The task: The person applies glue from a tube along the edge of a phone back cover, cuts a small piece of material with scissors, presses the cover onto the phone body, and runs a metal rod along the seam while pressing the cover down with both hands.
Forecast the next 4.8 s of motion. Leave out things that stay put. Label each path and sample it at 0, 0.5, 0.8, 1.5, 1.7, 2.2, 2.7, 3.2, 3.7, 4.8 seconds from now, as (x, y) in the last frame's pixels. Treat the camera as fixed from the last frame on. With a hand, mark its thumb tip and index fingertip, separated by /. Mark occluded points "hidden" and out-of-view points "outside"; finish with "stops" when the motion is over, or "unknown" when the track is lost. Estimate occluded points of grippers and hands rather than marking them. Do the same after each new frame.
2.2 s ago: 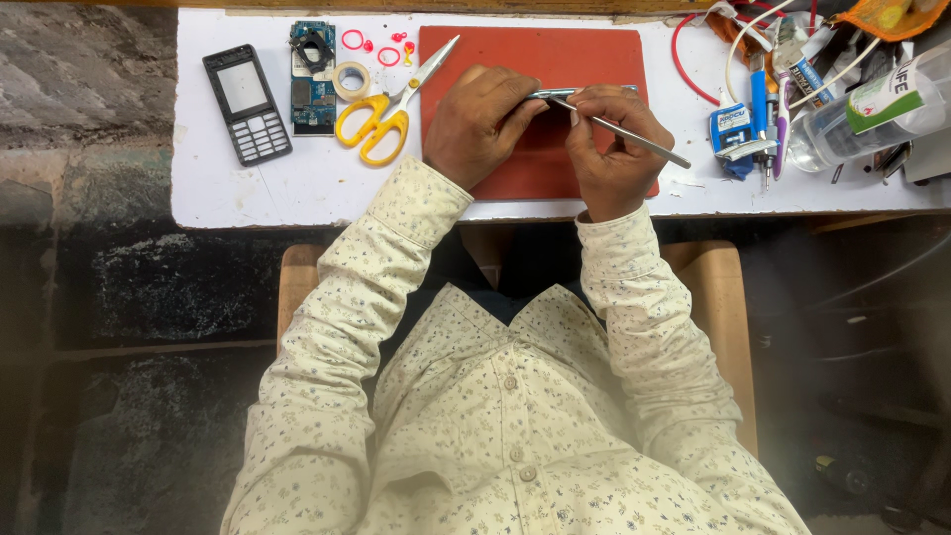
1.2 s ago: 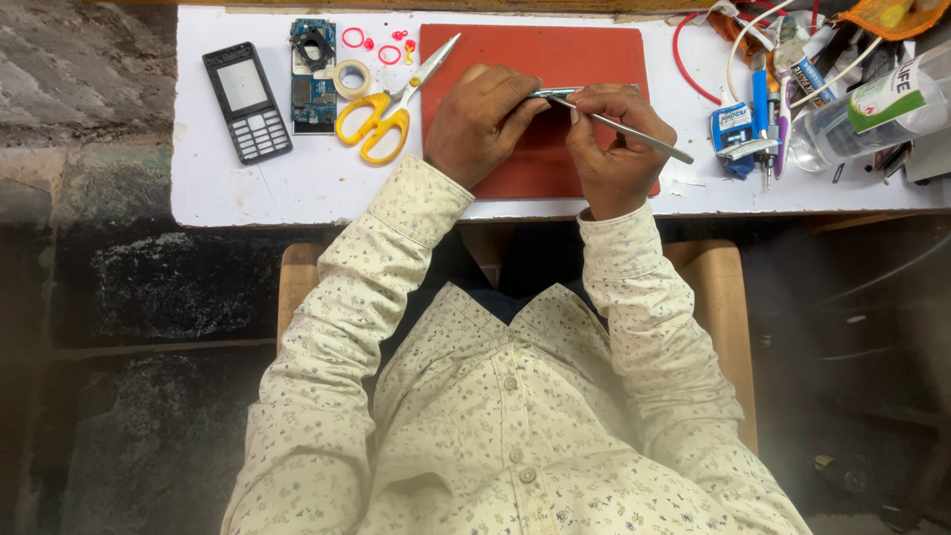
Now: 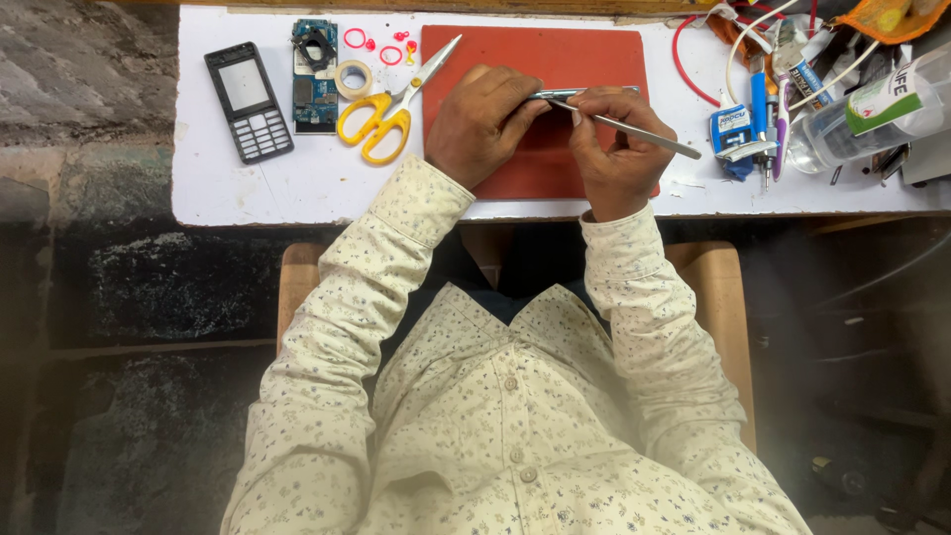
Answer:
thin metal rod: (626, 128) (623, 127) (624, 125) (620, 126) (620, 128) (618, 128) (619, 127) (618, 128) (734, 57) (665, 105)
left hand: (542, 106)/(534, 89) (542, 106)/(534, 88) (543, 106)/(535, 87) (536, 106)/(537, 87) (535, 107)/(537, 88) (534, 106)/(536, 86) (534, 106)/(536, 86) (534, 106)/(536, 86) (534, 106)/(536, 77) (528, 91)/(526, 60)
right hand: (578, 110)/(584, 105) (576, 109)/(581, 105) (578, 110)/(583, 104) (575, 110)/(578, 105) (574, 110)/(581, 105) (573, 110)/(576, 106) (572, 111)/(577, 107) (570, 110)/(575, 107) (705, 70)/(697, 70) (621, 91)/(651, 59)

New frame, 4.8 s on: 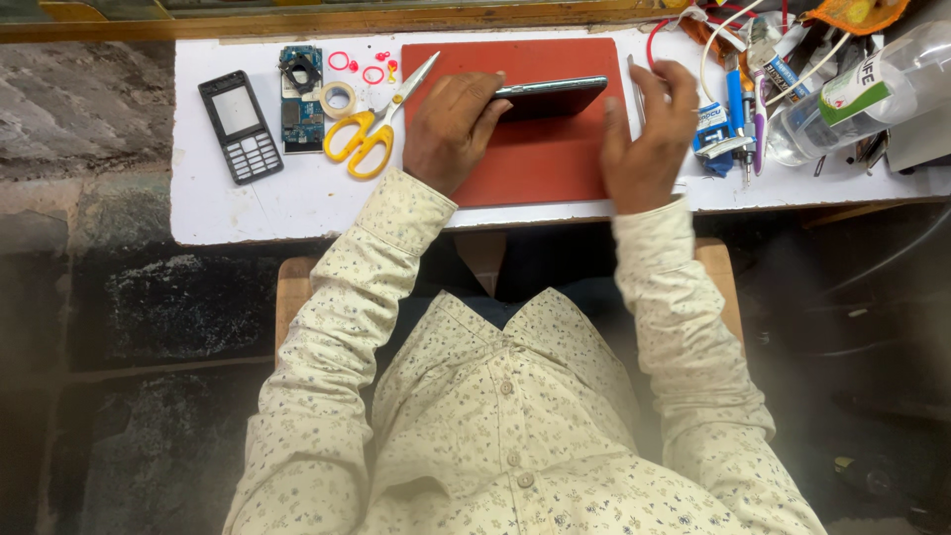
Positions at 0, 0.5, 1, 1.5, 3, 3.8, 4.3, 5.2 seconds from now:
dark smartphone with blue-silver edge: (533, 97) (528, 99) (520, 102) stops
left hand: (509, 100)/(504, 71) (508, 105)/(502, 84) (508, 107)/(501, 86) (507, 103)/(498, 81) (507, 96)/(495, 77) (508, 94)/(497, 75) (510, 101)/(497, 88) (508, 107)/(493, 95)
right hand: (601, 96)/(628, 63) (511, 135)/(526, 82) (543, 104)/(527, 90) (553, 105)/(525, 87) (548, 99)/(526, 73) (545, 98)/(527, 59) (549, 102)/(544, 81) (533, 94)/(534, 88)

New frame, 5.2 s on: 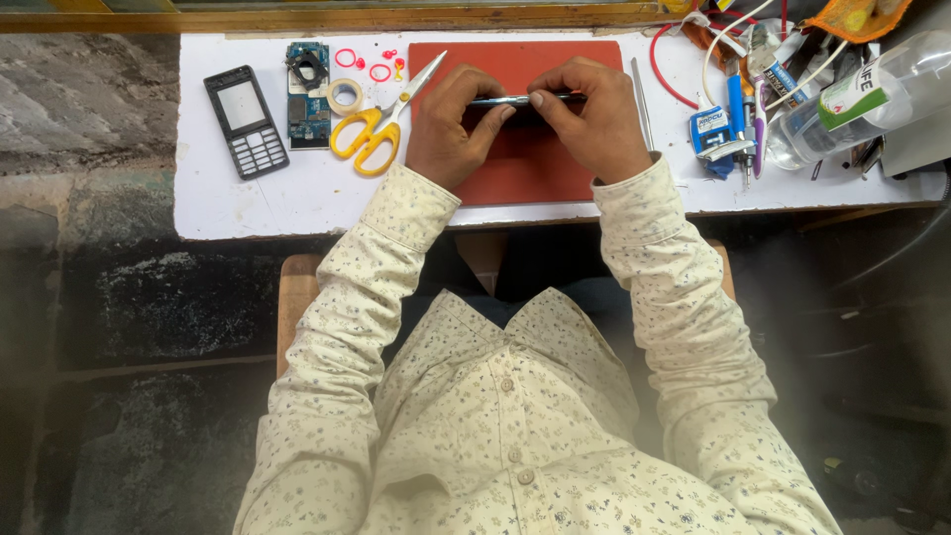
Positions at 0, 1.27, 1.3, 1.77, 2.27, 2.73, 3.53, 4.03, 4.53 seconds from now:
left hand: (513, 107)/(498, 95) (493, 117)/(494, 99) (493, 118)/(494, 100) (502, 116)/(499, 100) (509, 119)/(507, 102) stops
right hand: (536, 96)/(537, 89) (838, 200)/(850, 182) (836, 203)/(847, 179) (793, 220)/(795, 200) (693, 171)/(712, 168) (553, 116)/(555, 111) (545, 114)/(545, 114) stops

